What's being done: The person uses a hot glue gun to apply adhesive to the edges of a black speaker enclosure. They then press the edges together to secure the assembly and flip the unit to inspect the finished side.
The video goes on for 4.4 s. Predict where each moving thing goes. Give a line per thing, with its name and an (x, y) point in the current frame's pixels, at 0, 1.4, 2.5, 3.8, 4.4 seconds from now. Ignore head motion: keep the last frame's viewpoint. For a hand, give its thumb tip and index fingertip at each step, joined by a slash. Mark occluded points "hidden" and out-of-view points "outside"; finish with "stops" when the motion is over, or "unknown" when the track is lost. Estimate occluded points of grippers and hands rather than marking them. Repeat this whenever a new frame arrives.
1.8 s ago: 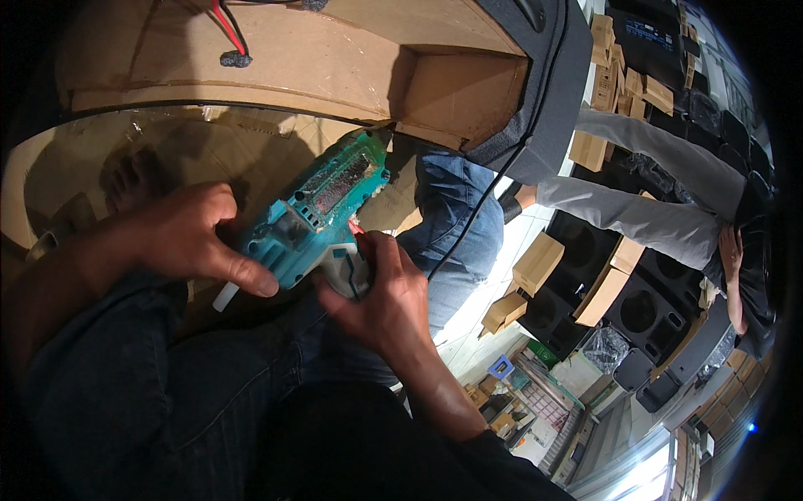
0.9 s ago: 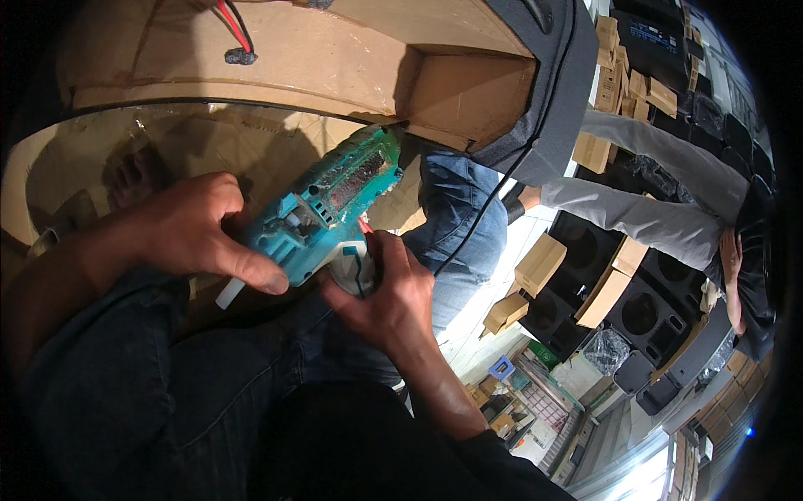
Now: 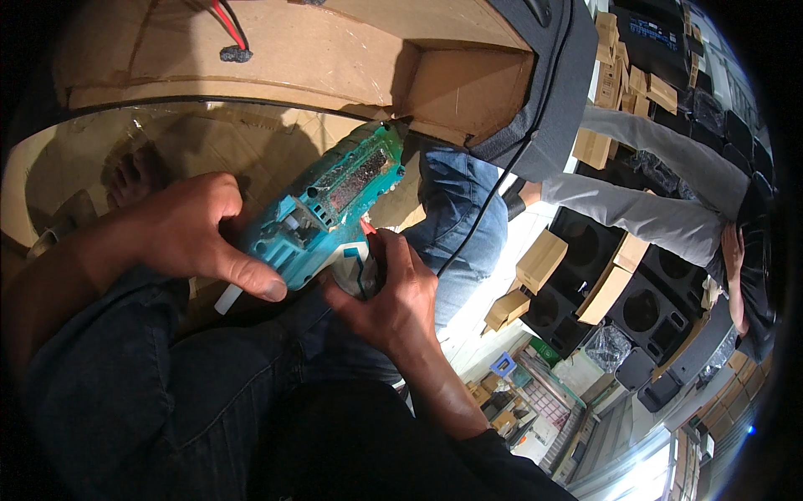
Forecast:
teal hot glue gun: (326, 210) (343, 217) (353, 221) (350, 214) (350, 212)
left hand: (267, 289)/(222, 256) (274, 321)/(224, 273) (277, 331)/(229, 277) (271, 304)/(222, 257) (270, 302)/(226, 259)
right hand: (328, 280)/(374, 230) (339, 290)/(387, 239) (341, 290)/(398, 244) stops

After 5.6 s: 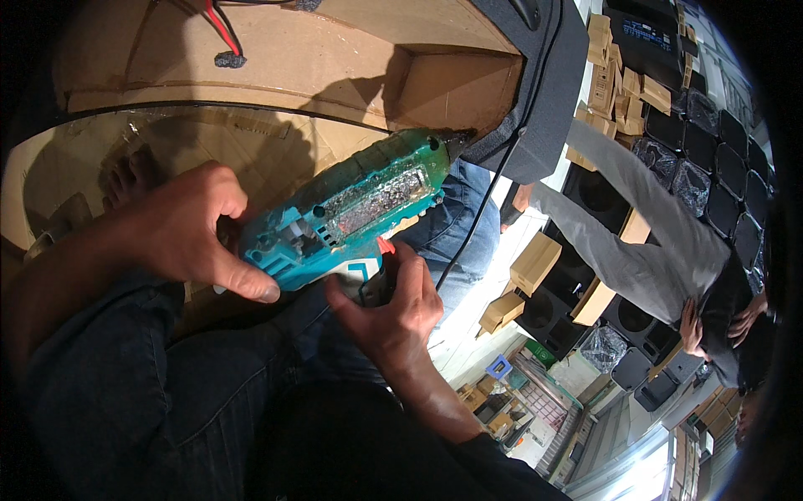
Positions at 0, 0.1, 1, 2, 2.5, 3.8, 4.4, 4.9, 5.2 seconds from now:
teal hot glue gun: (348, 209) (348, 208) (353, 208) (360, 198) (363, 192) (371, 158) (376, 138) (329, 160) (251, 217)
left hand: (259, 297)/(226, 256) (262, 298)/(227, 256) (267, 299)/(225, 254) (265, 288)/(242, 249) (277, 283)/(245, 240) (279, 245)/(260, 215) (288, 221)/(273, 200) (250, 291)/(234, 247) (93, 315)/(102, 255)
right hand: (333, 280)/(391, 240) (333, 280)/(392, 240) (335, 278)/(392, 240) (340, 270)/(401, 229) (342, 265)/(402, 225) (352, 232)/(412, 191) (355, 219)/(416, 178) (353, 249)/(394, 194) (338, 286)/(360, 228)

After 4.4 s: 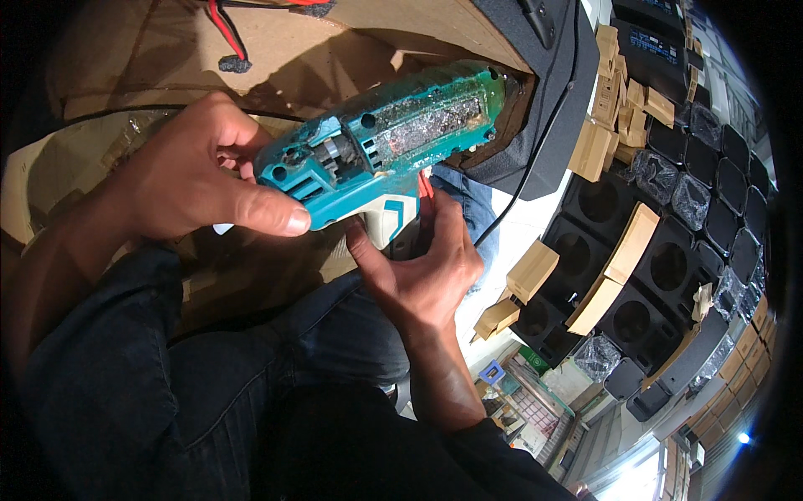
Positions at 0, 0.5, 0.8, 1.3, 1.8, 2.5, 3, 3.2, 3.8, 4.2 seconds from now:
teal hot glue gun: (383, 144) (333, 165) (250, 221) (294, 238) (306, 216) (303, 212) (297, 224) (306, 217) (296, 202) (241, 176)
red and black wire bundle: (222, 25) (222, 25) (222, 25) outside (164, 45) (175, 80) (164, 74) stops
left hand: (289, 228)/(273, 205) (246, 298)/(230, 251) (84, 319)/(95, 256) outside (120, 115)/(109, 85) (145, 208)/(140, 151) (194, 323)/(175, 248) (219, 342)/(191, 257) (272, 307)/(263, 271) (235, 277)/(240, 261)
right hand: (356, 226)/(421, 186) (353, 257)/(398, 202) (336, 294)/(363, 238) (353, 297)/(401, 255) (345, 273)/(399, 232) (348, 268)/(390, 224) (350, 286)/(390, 234) (358, 278)/(405, 222) (359, 277)/(409, 204) (344, 232)/(376, 148)

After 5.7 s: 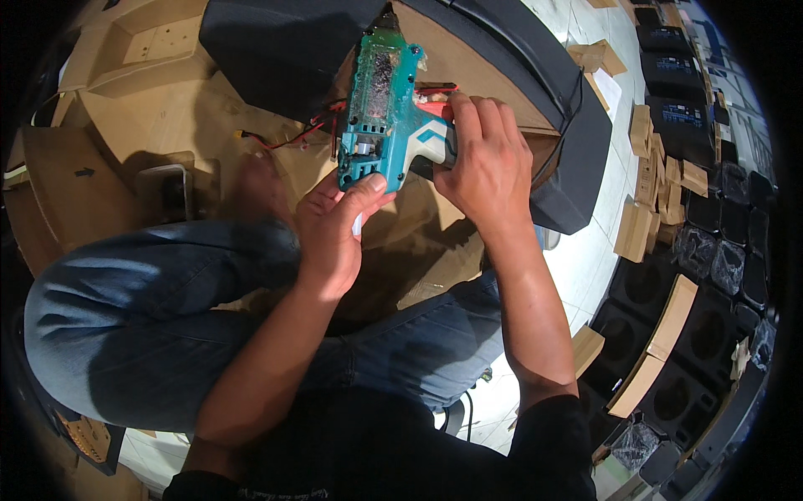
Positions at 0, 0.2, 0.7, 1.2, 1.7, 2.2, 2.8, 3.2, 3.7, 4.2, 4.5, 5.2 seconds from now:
teal hot glue gun: (380, 103) (383, 104) (390, 108) (402, 115) (410, 121) (424, 131) (437, 140) (444, 147) (456, 155) (466, 162) (465, 162) (474, 168)
left hand: (374, 177)/(379, 165) (374, 178)/(379, 166) (379, 183)/(384, 171) (389, 189)/(393, 174) (395, 192)/(402, 182) (407, 200)/(414, 194) (419, 210)/(428, 203) (426, 213)/(434, 204) (437, 215)/(442, 211) (445, 215)/(448, 215) (444, 215)/(447, 216) (447, 217)/(453, 218)
right hand: (454, 156)/(455, 103) (453, 158)/(457, 108) (458, 164)/(463, 115) (471, 173)/(475, 121) (478, 182)/(485, 134) (488, 191)/(497, 148) (498, 202)/(507, 159) (501, 210)/(511, 170) (504, 218)/(517, 179) (514, 225)/(526, 198) (516, 224)/(528, 195) (524, 225)/(533, 202)

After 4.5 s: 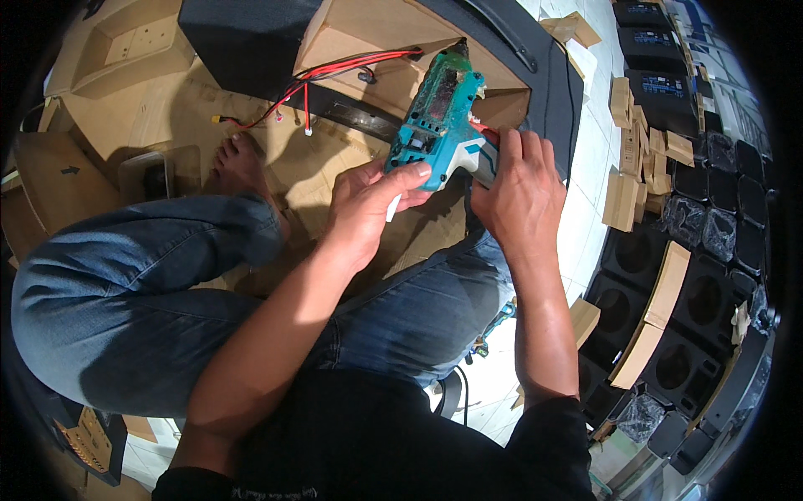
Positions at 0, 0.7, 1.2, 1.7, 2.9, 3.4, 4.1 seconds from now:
teal hot glue gun: (438, 118) (448, 124) (447, 122) (451, 126) (470, 137) (481, 145) (480, 140)
left hand: (421, 167)/(425, 172) (425, 171)/(432, 175) (424, 171)/(431, 176) (427, 172)/(435, 177) (447, 180)/(450, 183) (459, 179)/(457, 183) (450, 166)/(452, 174)
right hand: (496, 177)/(505, 146) (504, 178)/(511, 154) (505, 177)/(512, 156) (511, 179)/(515, 160) (513, 196)/(525, 176) (518, 201)/(532, 186) (511, 205)/(532, 186)

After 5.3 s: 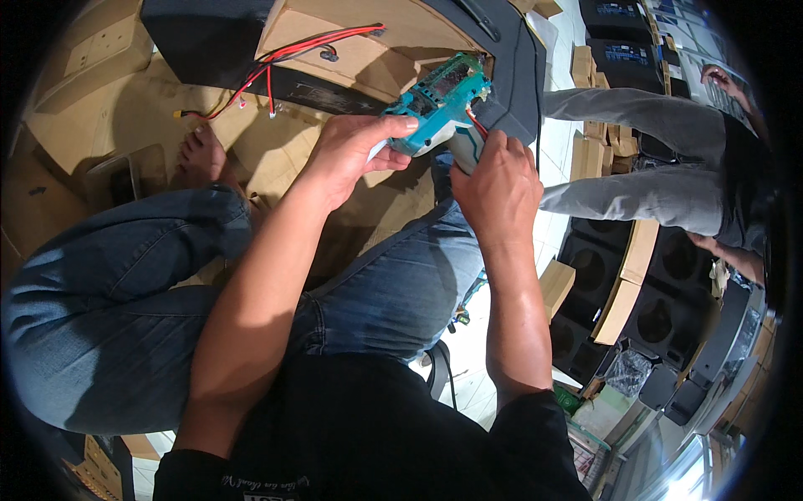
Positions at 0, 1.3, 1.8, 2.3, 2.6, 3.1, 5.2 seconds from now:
teal hot glue gun: (442, 103) (439, 105) (414, 120) (424, 127) (416, 141) (517, 95) hidden
black speaker enclosure: (364, 31) (364, 31) (364, 31) (364, 31) (364, 31) (364, 31) (391, 2)
left hand: (411, 122)/(410, 134) (409, 119)/(409, 132) (394, 171)/(397, 169) (335, 124)/(302, 84) (244, 3)/outside outside unknown
right hand: (464, 168)/(490, 152) (461, 165)/(488, 150) (448, 178)/(474, 122) (470, 172)/(485, 111) (462, 177)/(475, 110) (540, 113)/(550, 79) (554, 28)/(553, 37)

